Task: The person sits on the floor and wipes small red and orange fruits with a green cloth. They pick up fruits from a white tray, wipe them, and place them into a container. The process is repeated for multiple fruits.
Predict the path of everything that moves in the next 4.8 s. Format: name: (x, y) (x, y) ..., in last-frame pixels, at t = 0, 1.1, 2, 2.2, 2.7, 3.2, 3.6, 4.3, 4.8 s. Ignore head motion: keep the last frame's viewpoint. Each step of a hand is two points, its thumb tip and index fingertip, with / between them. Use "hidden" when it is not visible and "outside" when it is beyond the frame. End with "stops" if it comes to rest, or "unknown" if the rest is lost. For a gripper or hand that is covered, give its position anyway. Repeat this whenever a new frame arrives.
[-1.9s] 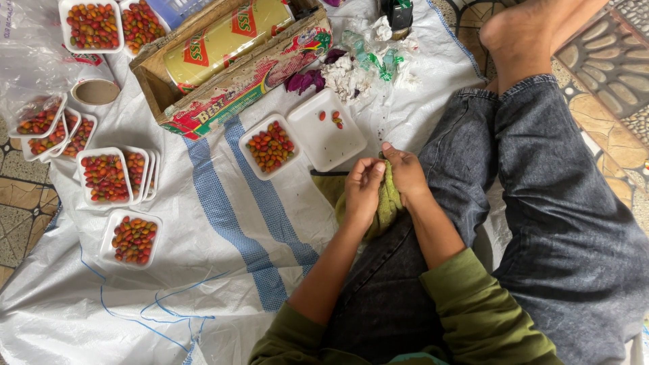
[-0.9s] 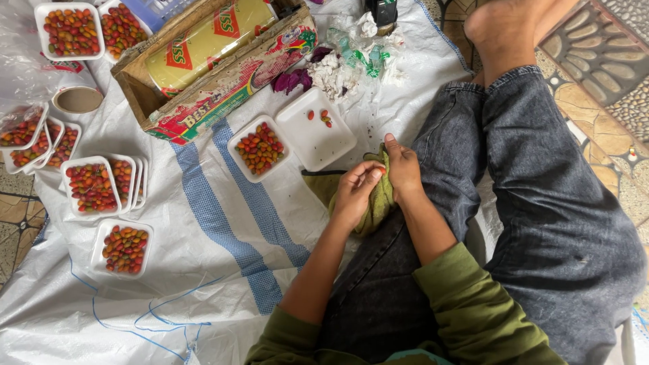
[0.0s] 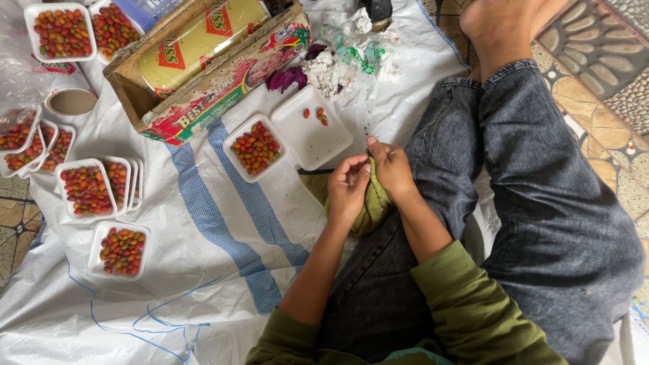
green cloth: (367, 203) (365, 203) (355, 195) (356, 195) (355, 191) (362, 187) stops
small red fruit: (366, 163) (365, 162) (274, 157) (263, 153) hidden hidden hidden hidden hidden
small red oval fruit: (306, 113) (306, 113) (306, 113) (306, 113) (322, 122) (339, 133) (351, 147) stops
left hand: (368, 166)/(366, 156) (368, 165)/(364, 156) (280, 157)/(275, 152) (266, 155)/(262, 151) (314, 120)/(310, 103) (341, 139)/(341, 128) (352, 149)/(350, 140) (359, 154)/(357, 146) (354, 148)/(352, 146)
right hand: (372, 138)/(369, 162) (367, 140)/(364, 161) (382, 132)/(383, 157) (382, 133)/(385, 158) (380, 127)/(377, 144) (382, 136)/(377, 139) (371, 132)/(362, 131) (368, 137)/(363, 143) (359, 137)/(361, 142)

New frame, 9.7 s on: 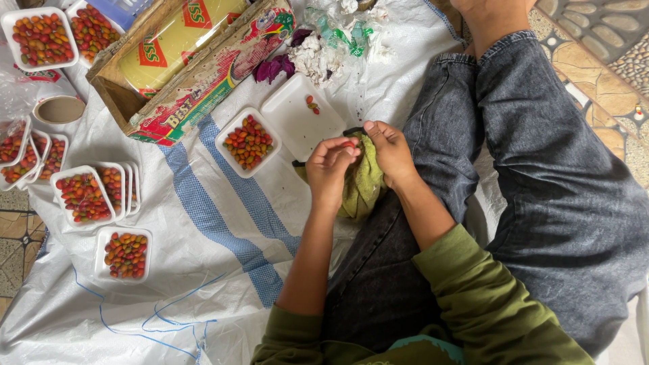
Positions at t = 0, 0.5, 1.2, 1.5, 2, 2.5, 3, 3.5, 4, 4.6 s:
small red oval fruit: (350, 145) (350, 147) (357, 149) (357, 149) (364, 151) (328, 138) (257, 140) hidden hidden hidden
small orange fruit: (309, 99) (309, 99) (309, 99) (309, 99) (309, 99) (309, 99) (309, 99) (309, 99) (310, 98) (324, 107)
left hand: (353, 148)/(348, 138) (355, 152)/(350, 141) (360, 152)/(354, 142) (361, 151)/(358, 141) (369, 156)/(362, 143) (330, 142)/(329, 133) (261, 144)/(256, 138) (232, 160)/(231, 155) (305, 102)/(305, 97) (330, 108)/(326, 105)
right hand: (364, 118)/(362, 138) (355, 128)/(360, 143) (356, 127)/(354, 141) (360, 123)/(353, 145) (363, 128)/(363, 140) (352, 129)/(352, 138) (362, 122)/(358, 139) (366, 122)/(361, 138) (369, 121)/(364, 137) (373, 116)/(364, 122)

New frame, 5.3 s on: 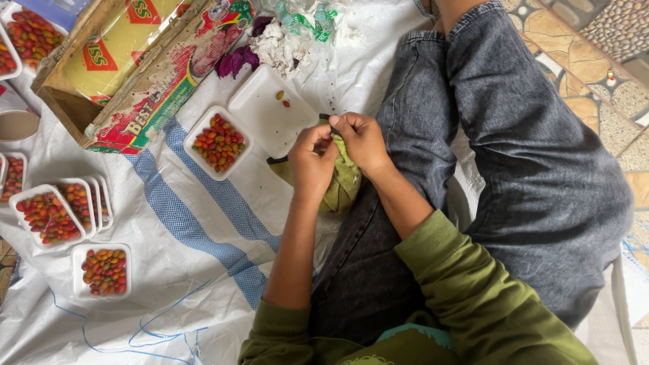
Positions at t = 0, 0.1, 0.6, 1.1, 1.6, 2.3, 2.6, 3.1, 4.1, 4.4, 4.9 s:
left hand: (331, 142)/(331, 130) (337, 139)/(333, 130) (339, 133)/(334, 124) (349, 132)/(346, 125) (338, 136)/(333, 127) (327, 144)/(325, 126) (335, 141)/(331, 131) (331, 138)/(327, 125) (332, 149)/(327, 138) (338, 148)/(334, 137) (337, 145)/(334, 139)
right hand: (331, 114)/(333, 132) (336, 110)/(337, 130) (335, 109)/(336, 125) (343, 108)/(345, 127) (337, 109)/(338, 127) (326, 118)/(334, 136) (334, 113)/(337, 133) (333, 109)/(333, 134) (325, 123)/(338, 139) (335, 115)/(343, 136) (335, 118)/(337, 135)

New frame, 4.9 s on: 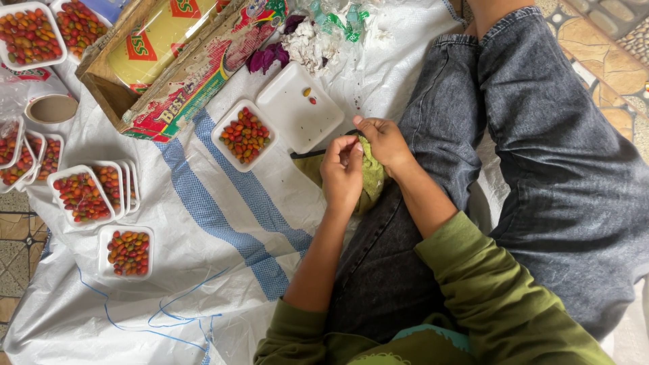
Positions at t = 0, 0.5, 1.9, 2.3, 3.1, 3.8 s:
green cloth: (368, 178) (368, 176) (366, 178) (369, 179) (353, 174) (353, 164)
small orange fruit: hidden hidden (360, 137) (348, 138) (236, 139) hidden
left hand: (358, 145)/(355, 139) (362, 143)/(362, 141) (358, 142)/(359, 133) (341, 140)/(354, 138) (239, 139)/(234, 138) (310, 96)/(313, 83)
right hand: (356, 118)/(356, 135) (360, 117)/(361, 135) (363, 113)/(360, 125) (363, 114)/(360, 126) (366, 113)/(363, 125) (367, 103)/(365, 119)

